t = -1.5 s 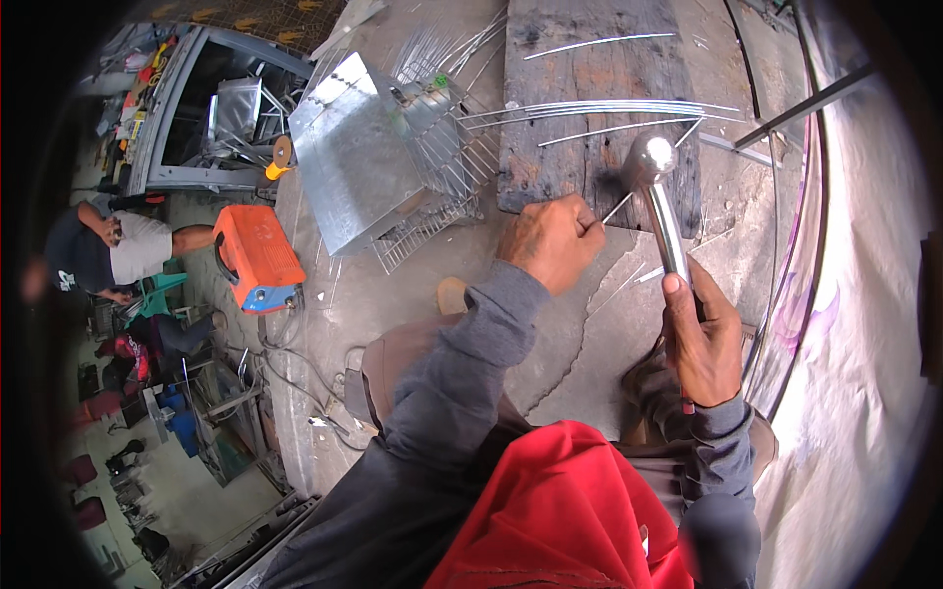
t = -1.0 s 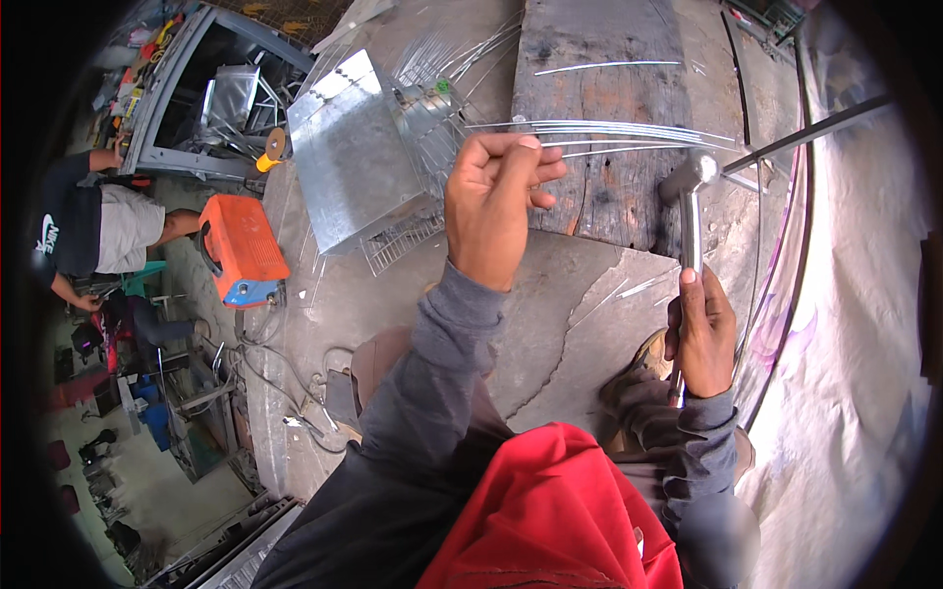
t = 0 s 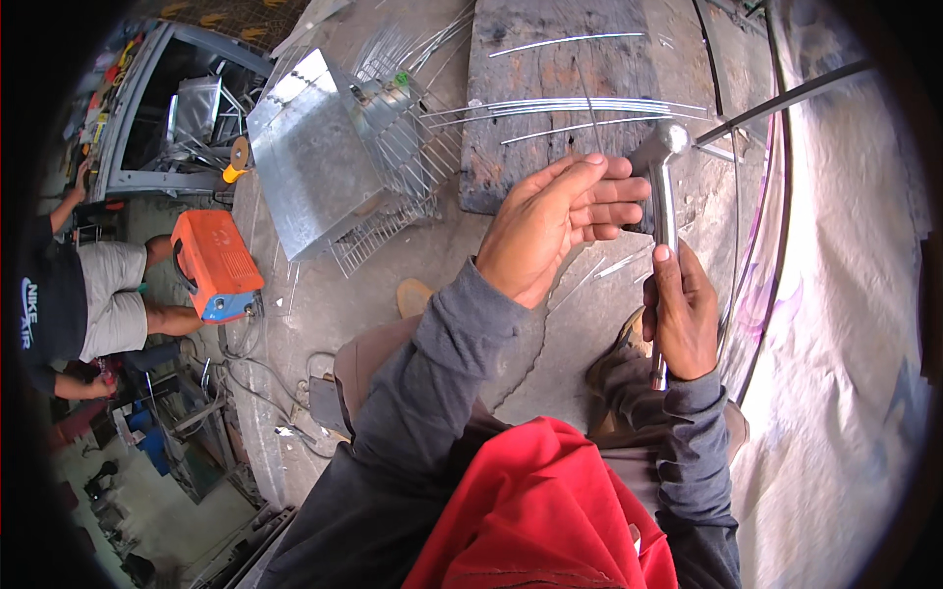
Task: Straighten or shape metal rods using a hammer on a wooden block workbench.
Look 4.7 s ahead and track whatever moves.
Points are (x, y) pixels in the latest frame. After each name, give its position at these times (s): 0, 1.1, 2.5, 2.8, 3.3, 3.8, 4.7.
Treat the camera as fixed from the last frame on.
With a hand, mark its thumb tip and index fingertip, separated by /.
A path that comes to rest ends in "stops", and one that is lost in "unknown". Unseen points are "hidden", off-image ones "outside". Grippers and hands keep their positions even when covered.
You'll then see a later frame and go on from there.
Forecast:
short thin metal rod: (591, 118) (607, 98) (523, 133) (572, 129) (621, 129) (617, 202) (598, 232)
left hand: (590, 160)/(625, 167) (610, 111)/(648, 132) (468, 73)/(447, 57) (580, 157)/(567, 140) (586, 193)/(577, 178) (580, 275)/(577, 251) (583, 268)/(581, 271)
right hand: (665, 247)/(650, 251) (666, 248)/(651, 251) (667, 248)/(652, 247) (670, 244)/(653, 253) (655, 244)/(650, 246) (664, 227)/(649, 244) unknown

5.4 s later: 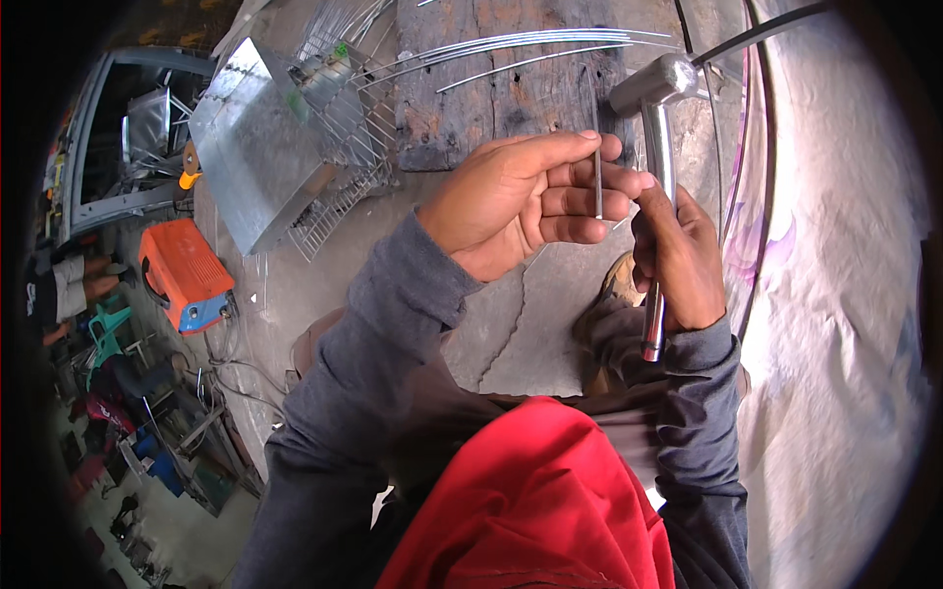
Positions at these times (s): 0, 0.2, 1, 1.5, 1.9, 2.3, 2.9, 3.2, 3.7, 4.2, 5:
steel hammer: (662, 169) (649, 177) (647, 174) (644, 169) (658, 133) (628, 115) (639, 114) (621, 121) (615, 124) (628, 125) (609, 166)
short thin metal rod: (597, 144) (604, 127) (602, 122) (560, 172) stops
left hand: (578, 129)/(615, 152) (588, 114)/(630, 140) (582, 108)/(628, 124) (565, 203)/(568, 215) (549, 211)/(542, 218) (549, 209)/(541, 222) stops
right hand: (645, 172)/(640, 214) (632, 181)/(629, 222) (627, 184)/(623, 221) (629, 173)/(622, 219) (665, 152)/(623, 178) (621, 136)/(609, 177) (627, 134)/(607, 175) (614, 143)/(604, 178) (607, 142)/(598, 176) (619, 144)/(602, 180) (606, 182)/(603, 215)

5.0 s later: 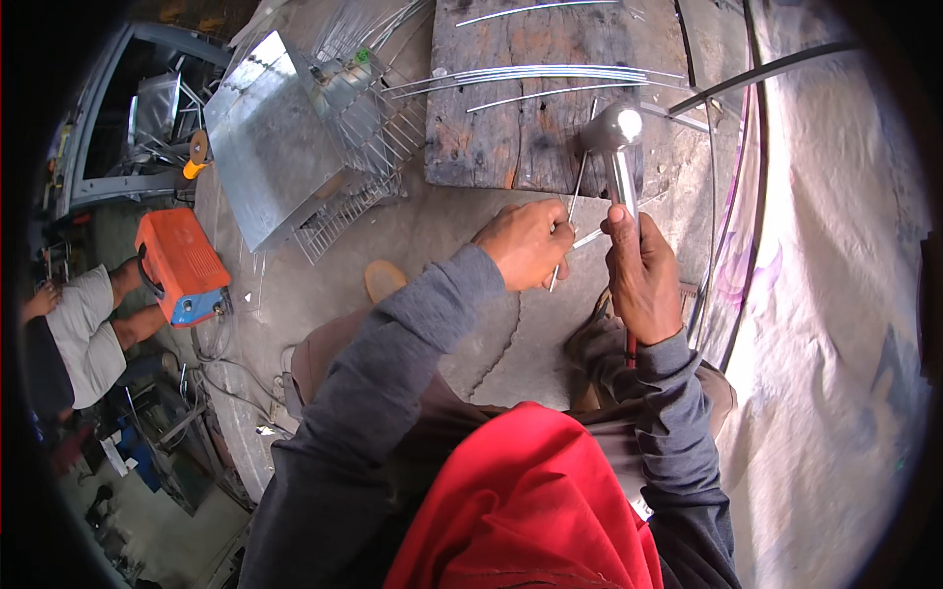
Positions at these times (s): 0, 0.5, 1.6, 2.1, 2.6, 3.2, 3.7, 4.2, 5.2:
steel hammer: (623, 196) (647, 190) (645, 186) (644, 185) (662, 170) (646, 166) (624, 169) (653, 188) (646, 191)
short thin metal rod: (575, 196) (609, 164) (578, 186) (583, 186) (585, 186) (587, 186) (590, 188) (609, 162) (635, 138)
left hand: (570, 230)/(560, 245) (588, 142)/(629, 162) (578, 217)/(575, 235) (585, 222)/(575, 237) (591, 224)/(576, 240) (589, 224)/(579, 241) (591, 223)/(582, 241) (601, 143)/(619, 175) (617, 119)/(652, 150)
right hand: (621, 210)/(613, 240) (654, 188)/(618, 215) (649, 184)/(616, 211) (650, 185)/(623, 225) (664, 184)/(631, 212) (643, 182)/(617, 211) (627, 179)/(612, 218) (664, 186)/(623, 203) (655, 189)/(618, 210)

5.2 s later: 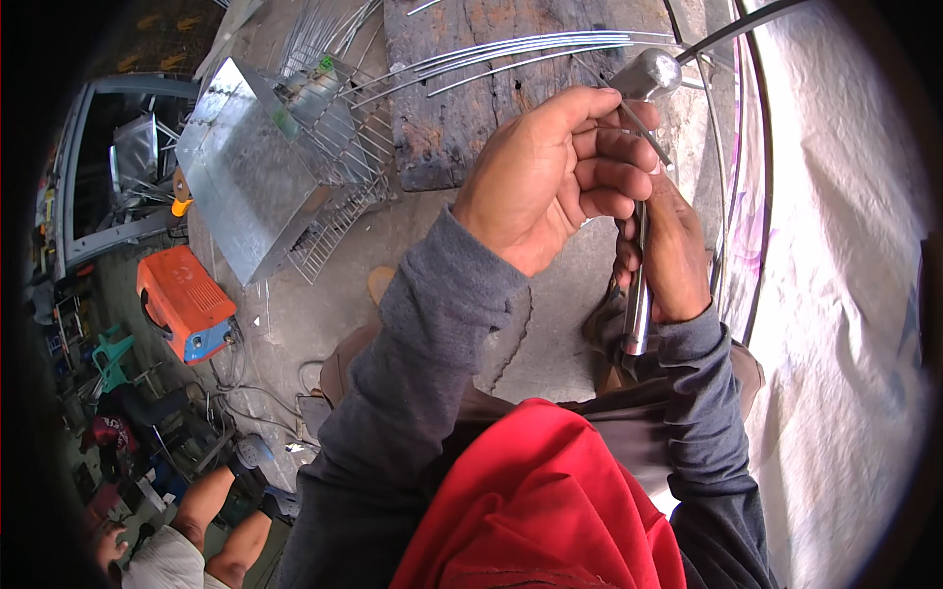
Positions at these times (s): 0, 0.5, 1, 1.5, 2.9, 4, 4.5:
steel hammer: (645, 165) (645, 155) (653, 153) (616, 165) (652, 168) (642, 163) (641, 159)
short thin metal rod: (625, 107) (586, 166) (576, 158) (577, 159) (619, 93) (477, 51) (443, 24)
left hand: (599, 88)/(646, 119) (587, 173)/(594, 211) (576, 191)/(570, 222) (579, 187)/(573, 217) (598, 80)/(645, 109) (546, 73)/(540, 58) (537, 70)/(528, 83)
right hand: (656, 162)/(617, 188) (657, 157)/(617, 188) (659, 170)/(627, 210) (613, 188)/(598, 216) (659, 166)/(621, 190) (652, 166)/(612, 192) (651, 166)/(609, 193)

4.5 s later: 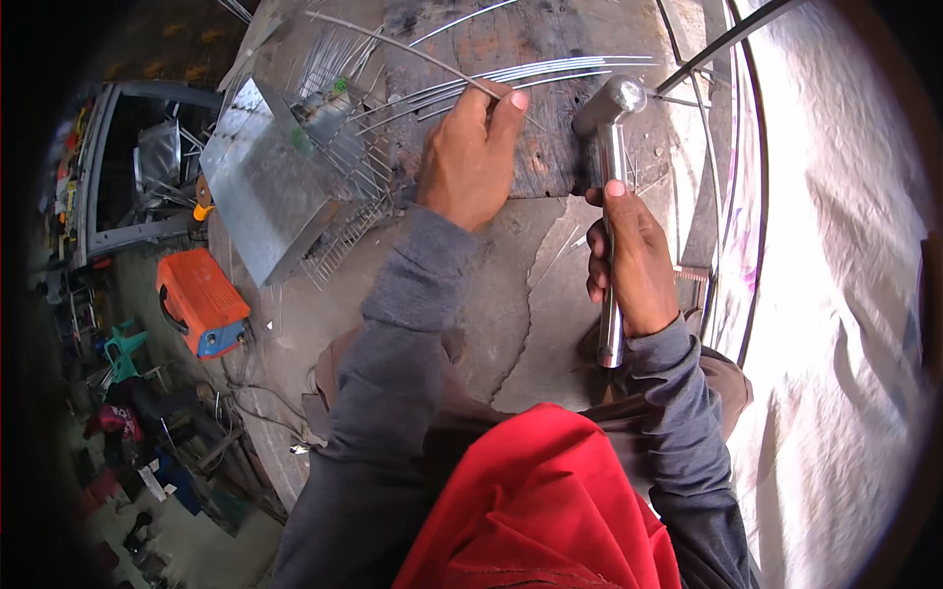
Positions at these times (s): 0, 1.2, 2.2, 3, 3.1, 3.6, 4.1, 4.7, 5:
steel hammer: (614, 177) (619, 179) (623, 180) (622, 180) (622, 180) (622, 179) (621, 178) (646, 184) (630, 199)
short thin metal rod: (435, 60) (481, 82) (467, 68) (470, 64) (470, 64) (472, 63) (532, 113) (567, 152) (570, 144)
left hand: (516, 99)/(512, 110) (481, 102)/(510, 104) (436, 88)/(464, 74) (448, 83)/(476, 75) (448, 83)/(476, 76) (451, 81)/(478, 73) (523, 138)/(547, 140) (553, 212)/(548, 217) (555, 205)/(544, 215)

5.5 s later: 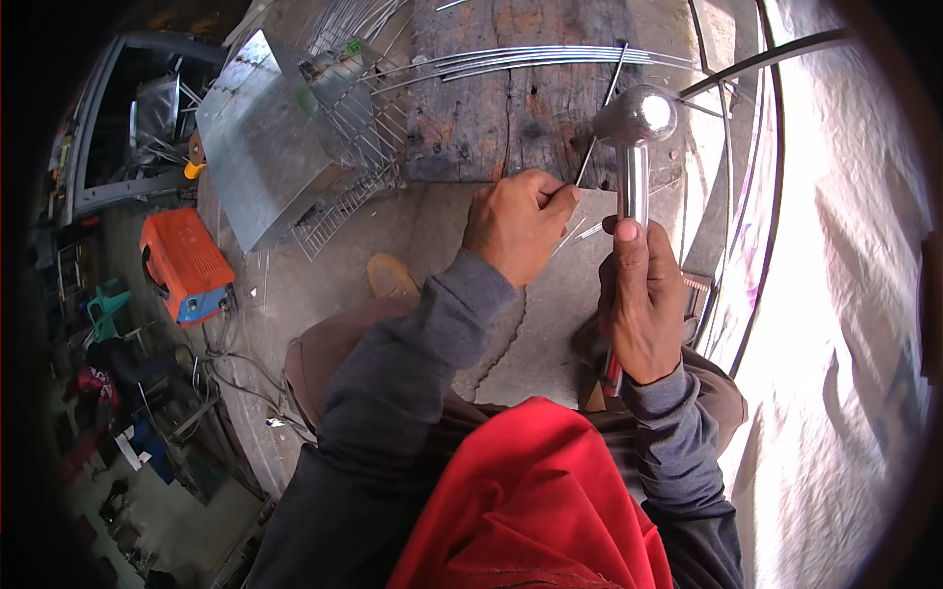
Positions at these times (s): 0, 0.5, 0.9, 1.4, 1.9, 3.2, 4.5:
steel hammer: (634, 206) (633, 196) (653, 192) (655, 193) (655, 193) (649, 193) (645, 185)
short thin metal rod: (594, 138) (596, 135) (571, 84) (557, 37) (570, 43) outside outside
short thin metal rod: (532, 63) (532, 63) (532, 63) (532, 63) (532, 63) (532, 63) (567, 143)
left hand: (575, 197)/(561, 206) (572, 198)/(556, 205) (554, 121)/(579, 140) (553, 48)/(589, 67) (560, 52)/(605, 71) (456, 28)/(438, 9) (506, 191)/(494, 166)
right hand: (627, 225)/(609, 249) (636, 208)/(617, 239) (663, 196)/(621, 221) (664, 194)/(625, 214) (666, 195)/(624, 216) (660, 195)/(618, 221) (650, 189)/(611, 218)

